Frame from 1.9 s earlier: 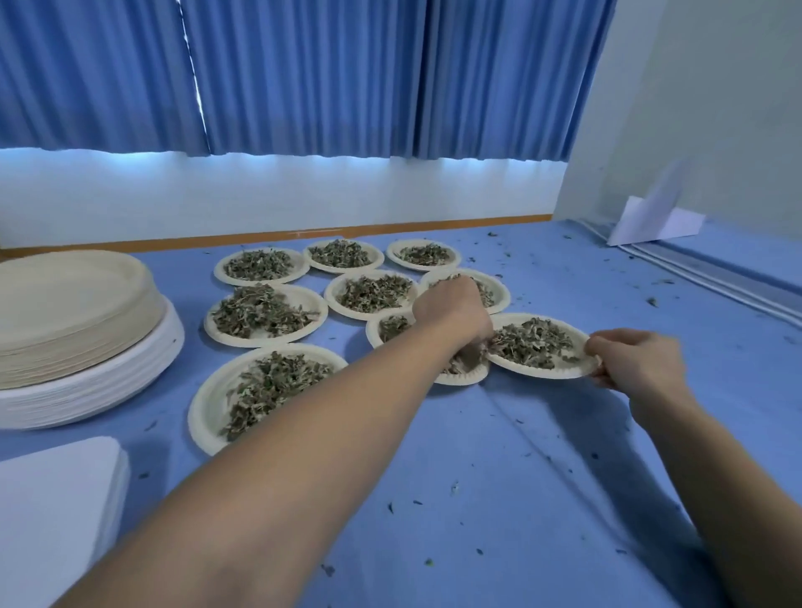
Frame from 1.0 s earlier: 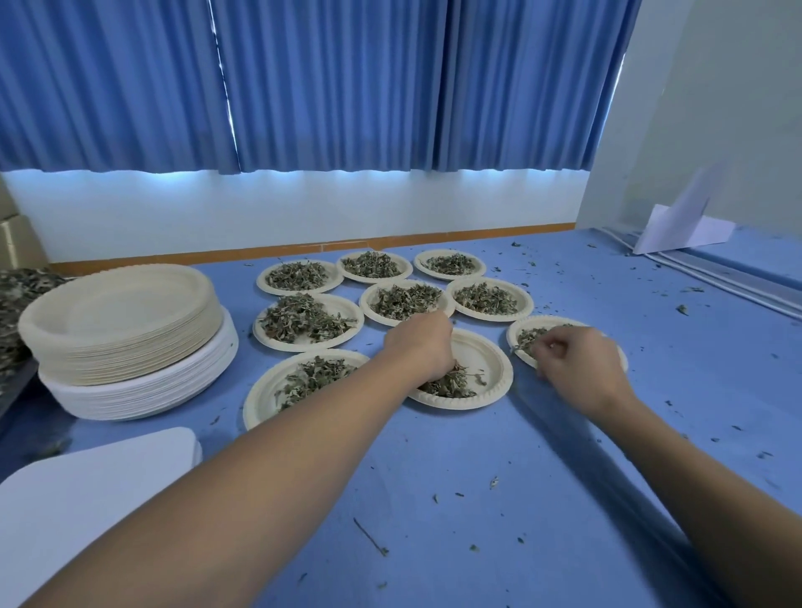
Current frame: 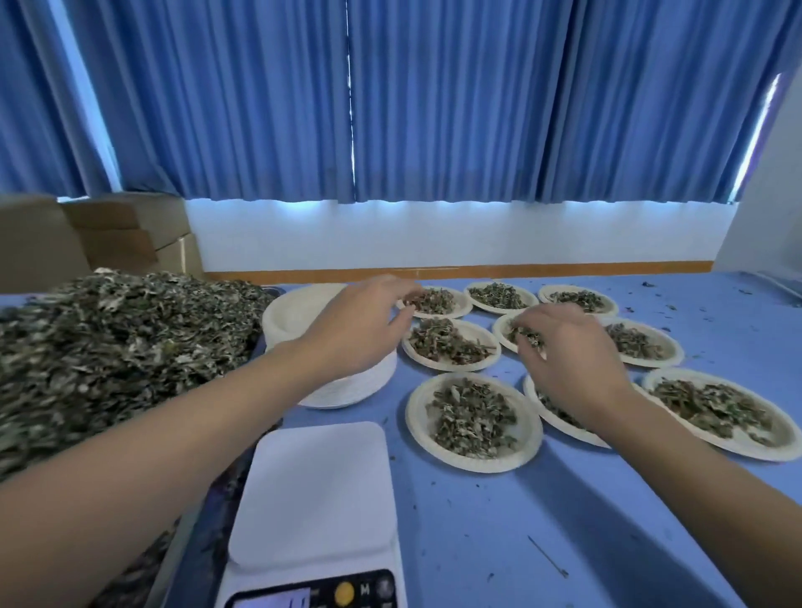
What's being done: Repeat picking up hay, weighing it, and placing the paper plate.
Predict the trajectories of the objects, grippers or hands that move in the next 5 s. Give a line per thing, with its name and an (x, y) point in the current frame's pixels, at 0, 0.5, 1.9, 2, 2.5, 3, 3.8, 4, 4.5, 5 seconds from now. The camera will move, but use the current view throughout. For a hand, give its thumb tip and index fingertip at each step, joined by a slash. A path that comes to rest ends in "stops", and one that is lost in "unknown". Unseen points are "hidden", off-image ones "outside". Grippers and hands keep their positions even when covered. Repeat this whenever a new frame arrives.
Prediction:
beige paper plate: (307, 311) (334, 308) (328, 314) (324, 332) (321, 471) stops
handful of dried leaves: hidden hidden hidden hidden hidden hidden (198, 383) (200, 391) (288, 419) (322, 466)
left hand: (411, 306)/(423, 291) (307, 338)/(306, 348) (283, 335)/(287, 341) (278, 376)/(283, 377) (232, 447)/(251, 443) (190, 484)/(213, 437) (173, 398)/(184, 386) (161, 415)/(199, 384) (281, 412)/(283, 382) (194, 442)/(213, 396)
right hand: (524, 336)/(515, 328) (335, 339)/(335, 343) (366, 342)/(344, 330) (372, 376)/(348, 360) (374, 487)/(361, 471) (449, 440)/(482, 489) (445, 439)/(461, 491) (445, 439)/(456, 492) stops

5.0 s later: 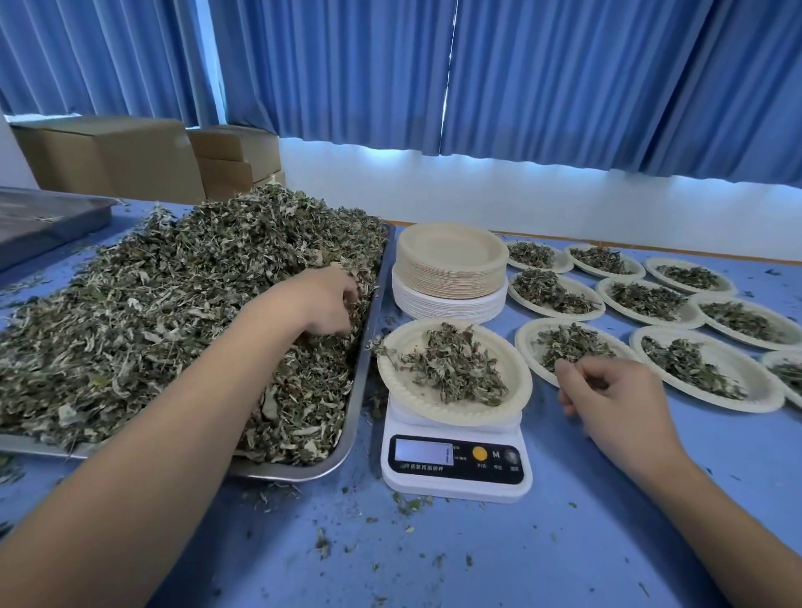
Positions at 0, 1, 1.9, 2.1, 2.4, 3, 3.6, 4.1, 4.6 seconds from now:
beige paper plate: (454, 370) (454, 370) (454, 370) (453, 370) (460, 369) (687, 354) outside (690, 257) (681, 270)
handful of dried leaves: (452, 364) (452, 364) (452, 364) (452, 364) (463, 363) (680, 348) outside (688, 255) (678, 269)
left hand: (347, 330)/(356, 298) (348, 326)/(356, 310) (328, 325)/(330, 294) (413, 310)/(400, 305) (424, 352)/(421, 315) (614, 286)/(603, 311) (741, 297)/(743, 299) (636, 248)/(632, 249) (625, 250)/(623, 251)
right hand: (560, 362)/(569, 403) (556, 360)/(562, 400) (536, 355)/(539, 376) (520, 353)/(523, 360) (524, 361)/(523, 359) (737, 359)/(731, 357) outside (742, 265)/(734, 268) (735, 271)/(727, 272)

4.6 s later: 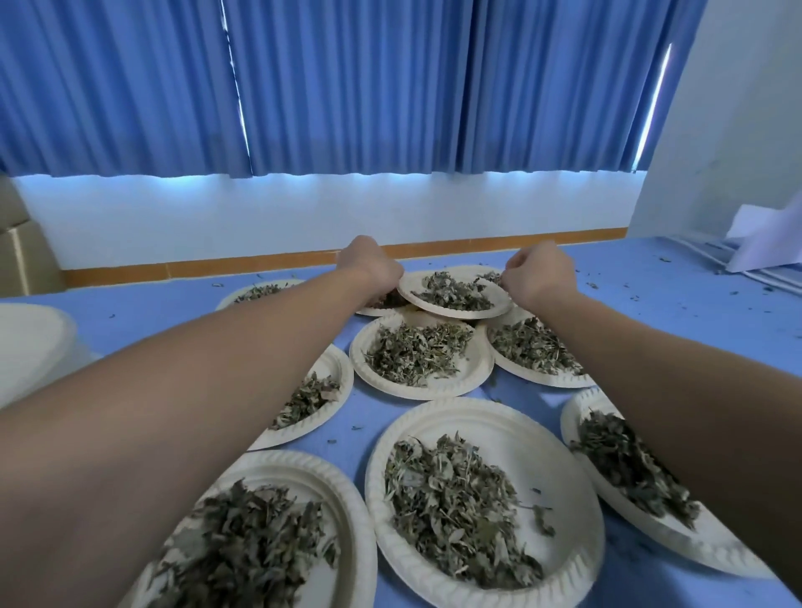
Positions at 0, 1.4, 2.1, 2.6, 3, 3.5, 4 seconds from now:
beige paper plate: (455, 293) (426, 314) stops
beige paper plate: (28, 345) outside outside hidden hidden hidden hidden
handful of dried leaves: (452, 292) (422, 308) stops
left hand: (391, 275)/(386, 278) outside unknown
right hand: (519, 278)/(513, 278) outside outside unknown

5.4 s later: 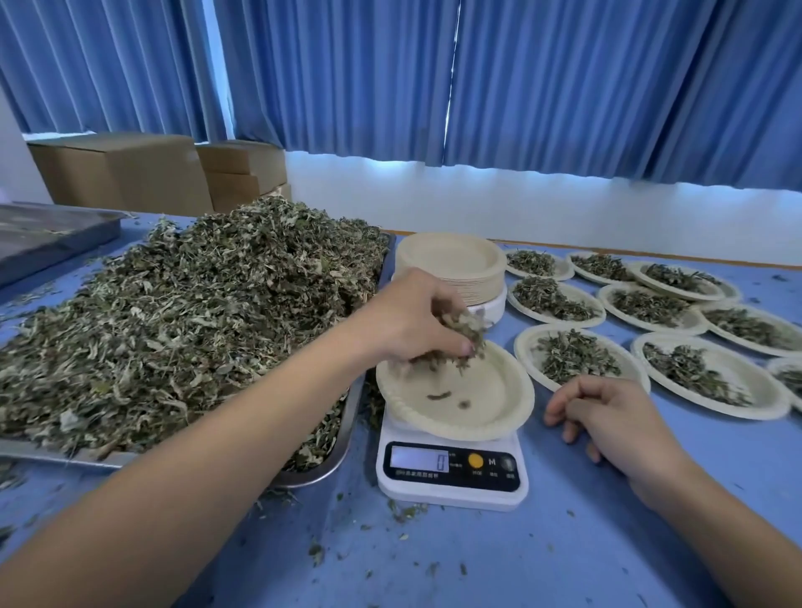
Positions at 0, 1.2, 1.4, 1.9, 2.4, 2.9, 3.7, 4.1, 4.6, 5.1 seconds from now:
beige paper plate: (456, 389) (456, 389) (456, 389) (456, 389) (456, 389) (456, 389) (449, 379) (526, 338) (607, 263) (601, 264)
handful of dried leaves: (456, 338) (455, 373) (455, 373) (455, 373) (455, 373) (455, 373) (455, 373) (527, 329) (606, 259) (599, 263)
left hand: (471, 352)/(466, 326) (344, 316)/(348, 290) (387, 300)/(389, 286) (384, 289)/(370, 293) (346, 328)/(334, 309) (353, 311)/(355, 287) (392, 315)/(367, 338) (469, 306)/(447, 308) (563, 257)/(547, 257) (557, 249)/(561, 247)
right hand: (576, 414)/(554, 418) (575, 415)/(553, 417) (574, 416)/(551, 417) (575, 415)/(554, 416) (574, 416)/(554, 417) (569, 412)/(551, 414) (510, 368)/(511, 372) (581, 336)/(581, 340) (646, 272)/(651, 285) (630, 275)/(640, 277)

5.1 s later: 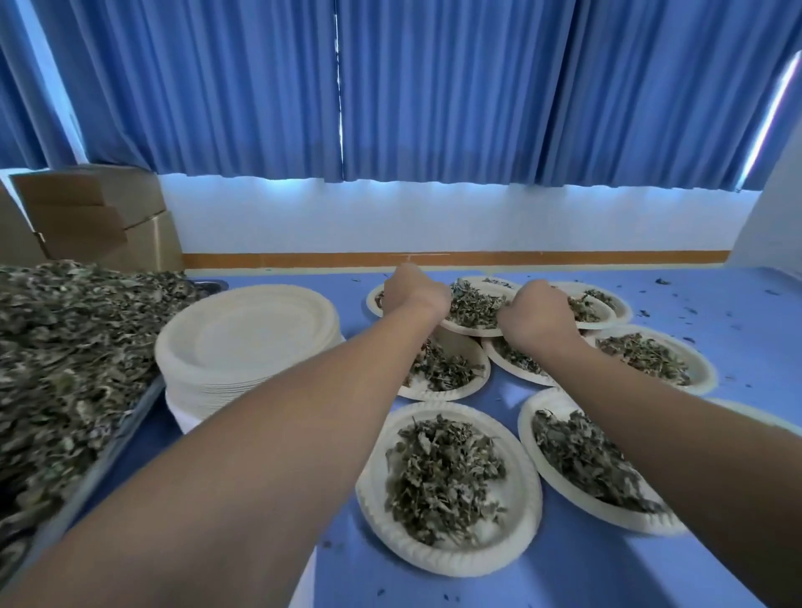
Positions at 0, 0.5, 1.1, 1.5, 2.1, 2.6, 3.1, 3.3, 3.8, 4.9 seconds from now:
beige paper plate: (248, 332) (248, 332) (245, 326) (239, 328) (238, 328) (219, 302) (169, 595) stops
left hand: (425, 291)/(429, 287) (288, 289)/(282, 319) (209, 380)/(218, 381) (206, 381)/(229, 375) (208, 384)/(233, 379) (161, 343)/(179, 338) (3, 497)/(34, 500) (42, 440)/(78, 397) (81, 464)/(129, 396) (145, 572)/(191, 471)
right hand: (513, 314)/(523, 319) (313, 308)/(302, 323) (236, 373)/(264, 381) (232, 377)/(266, 379) (229, 380)/(269, 375) (264, 332)/(256, 327) outside outside outside outside

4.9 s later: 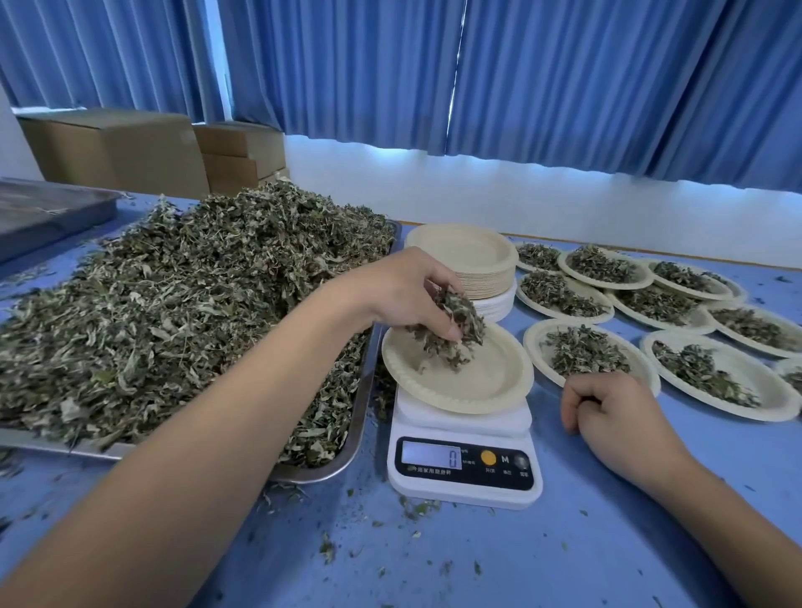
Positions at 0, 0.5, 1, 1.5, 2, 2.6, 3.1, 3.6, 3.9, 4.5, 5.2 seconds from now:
handful of dried leaves: (449, 326) (442, 349) stops
left hand: (460, 338)/(467, 303) (379, 291)/(386, 277) (356, 354)/(361, 325) (341, 342)/(342, 333) (342, 290)/(353, 282) (447, 318)/(471, 290) (358, 363)/(366, 320) (364, 303)/(359, 275) (374, 288)/(364, 252) (360, 266)/(376, 245) (445, 308)/(446, 289)

